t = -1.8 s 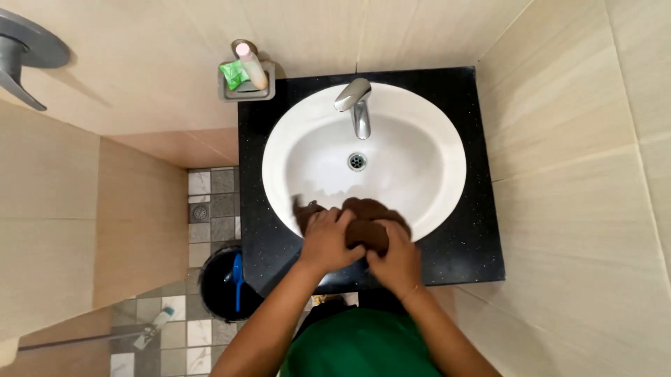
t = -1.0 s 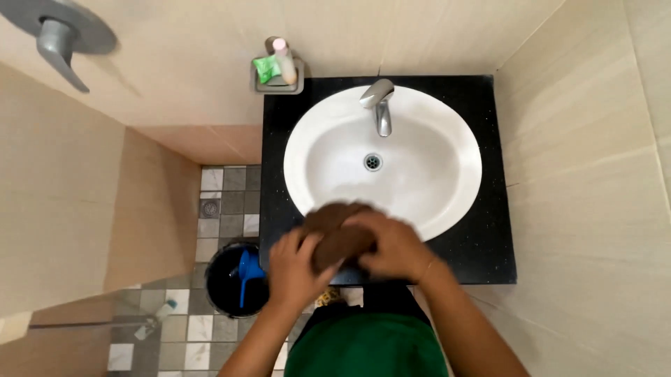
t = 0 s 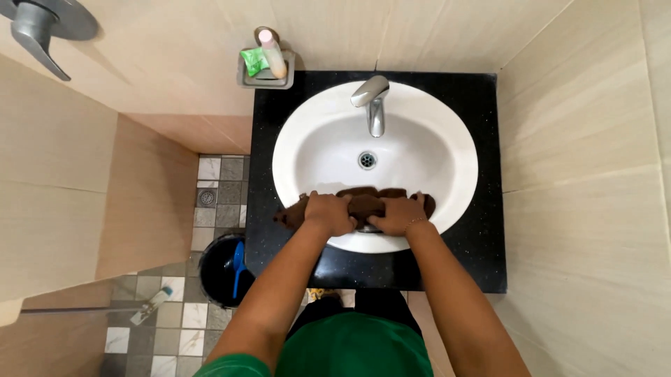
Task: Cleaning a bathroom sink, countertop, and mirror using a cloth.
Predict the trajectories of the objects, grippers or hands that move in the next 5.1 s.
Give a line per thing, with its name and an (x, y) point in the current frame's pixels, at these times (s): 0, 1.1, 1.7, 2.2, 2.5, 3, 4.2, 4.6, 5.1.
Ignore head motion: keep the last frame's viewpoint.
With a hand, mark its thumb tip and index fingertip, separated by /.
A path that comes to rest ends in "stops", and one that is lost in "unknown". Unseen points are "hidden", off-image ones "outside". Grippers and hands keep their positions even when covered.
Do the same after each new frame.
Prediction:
brown cloth: (362, 206) (257, 300) (377, 171) (367, 190) (343, 213) (265, 240) (295, 227) (267, 232) (346, 215)
left hand: (352, 218)/(351, 199) (242, 317)/(239, 282) (359, 191)/(375, 159) (349, 202)/(354, 184) (337, 221)/(339, 211) (237, 271)/(250, 222) (274, 244)/(280, 221) (237, 260)/(248, 222) (336, 225)/(344, 214)
right hand: (368, 218)/(378, 202) (270, 319)/(270, 304) (406, 194)/(394, 164) (370, 211)/(378, 189) (347, 232)/(353, 221) (292, 264)/(280, 235) (301, 250)/(305, 220) (295, 247)/(278, 217) (361, 226)/(359, 220)

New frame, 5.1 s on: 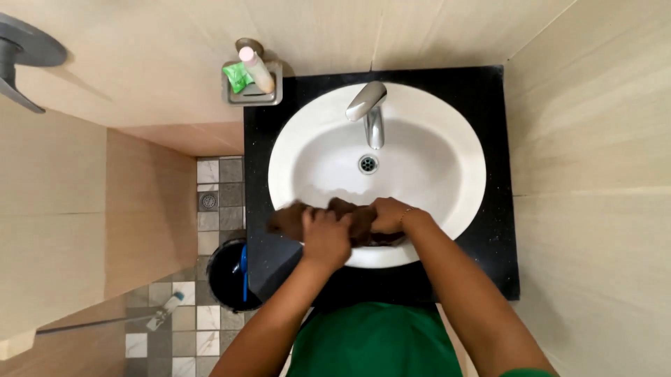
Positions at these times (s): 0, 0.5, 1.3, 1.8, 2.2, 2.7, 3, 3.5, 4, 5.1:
brown cloth: (352, 221) (441, 266) (342, 242) (245, 287) (358, 173) (358, 192) (300, 212) (258, 211) (310, 294) (468, 256)
left hand: (342, 233)/(350, 220) (423, 277)/(449, 265) (309, 264)/(336, 248) (233, 314)/(225, 280) (340, 192)/(362, 177) (342, 207)/(347, 196) (282, 250)/(285, 215) (241, 264)/(248, 231) (302, 340)/(308, 306) (448, 298)/(461, 247)
right hand: (369, 231)/(366, 223) (449, 266)/(464, 257) (352, 280)/(351, 235) (260, 298)/(247, 276) (387, 200)/(372, 166) (361, 214)/(368, 191) (310, 234)/(301, 211) (281, 232)/(259, 206) (332, 307)/(313, 287) (442, 278)/(480, 248)

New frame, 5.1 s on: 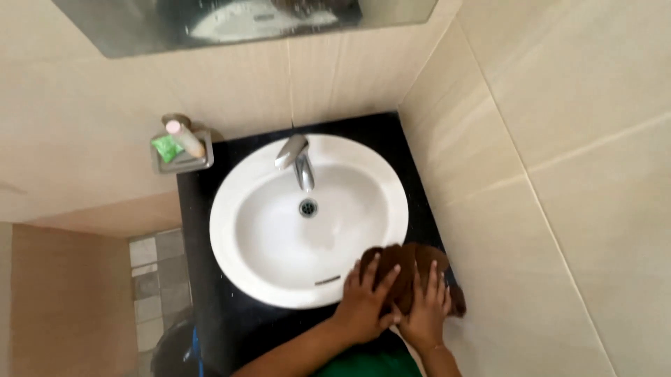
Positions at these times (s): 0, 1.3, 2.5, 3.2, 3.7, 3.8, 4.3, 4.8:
brown cloth: (406, 274) (350, 138) (374, 288) (239, 327) (237, 297) (240, 284) (209, 217) (240, 171)
left hand: (397, 318)/(397, 267) (362, 161)/(349, 133) (362, 318)/(380, 295) (262, 371)/(236, 345) (266, 334)/(241, 308) (258, 319)/(236, 292) (220, 242)/(201, 218) (248, 186)/(238, 175)
right hand: (390, 301)/(416, 265) (354, 164)/(357, 129) (373, 318)/(395, 289) (262, 338)/(246, 307) (256, 307)/(241, 284) (260, 305)/(241, 267) (224, 228)/(211, 201) (252, 177)/(247, 149)

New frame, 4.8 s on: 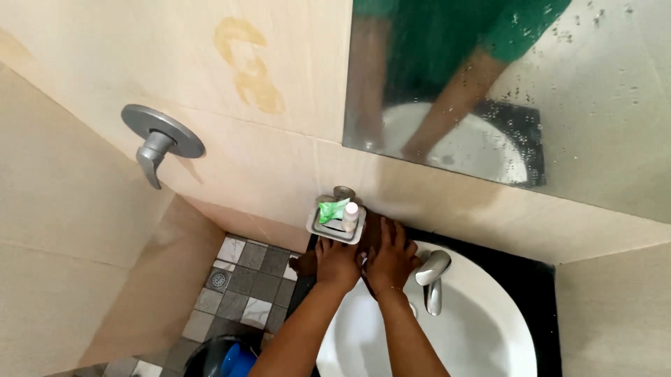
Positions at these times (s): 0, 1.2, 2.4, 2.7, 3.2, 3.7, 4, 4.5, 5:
brown cloth: (365, 236) (310, 355) outside outside outside outside outside outside (405, 318)
left hand: (364, 255)/(359, 236) outside/(309, 363) outside outside outside outside outside/(268, 370) outside (392, 316)/(400, 300)
right hand: (374, 249)/(383, 221) outside/(321, 350) outside outside outside outside outside outside (423, 349)/(411, 312)

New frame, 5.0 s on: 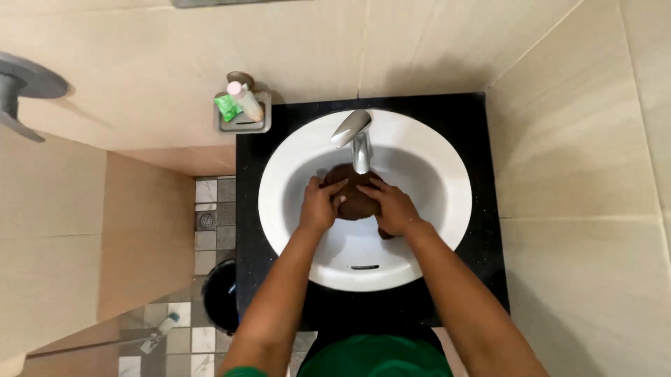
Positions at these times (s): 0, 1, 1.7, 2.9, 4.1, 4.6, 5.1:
brown cloth: (353, 194) (351, 231) (350, 243) (254, 325) (359, 221) (326, 268) (296, 252)
left hand: (342, 197)/(346, 181) (338, 240)/(337, 235) (337, 249)/(332, 246) (227, 313)/(243, 302) (344, 245)/(350, 224) (311, 297)/(312, 280) (273, 290)/(294, 254)
right hand: (376, 213)/(356, 186) (363, 242)/(358, 227) (356, 246)/(357, 241) (284, 337)/(255, 310) (373, 253)/(365, 245) (339, 301)/(321, 283) (339, 289)/(303, 265)

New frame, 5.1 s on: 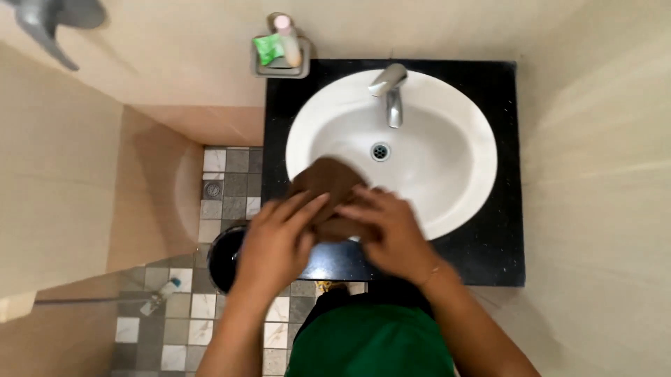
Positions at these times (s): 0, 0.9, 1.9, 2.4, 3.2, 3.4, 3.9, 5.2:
brown cloth: (329, 197) (372, 165) (257, 285) (300, 226) (476, 256) (565, 278) (489, 233) (442, 83)
left hand: (307, 232)/(329, 196) (370, 194)/(366, 149) (247, 278)/(250, 281) (303, 274)/(291, 235) (457, 276)/(511, 248) (556, 268)/(613, 242) (450, 212)/(452, 181) (426, 108)/(425, 73)
right hand: (367, 237)/(336, 210) (379, 190)/(377, 153) (278, 286)/(261, 263) (318, 264)/(304, 239) (465, 285)/(495, 254) (601, 332)/(592, 272) (521, 257)/(528, 239) (437, 105)/(435, 68)

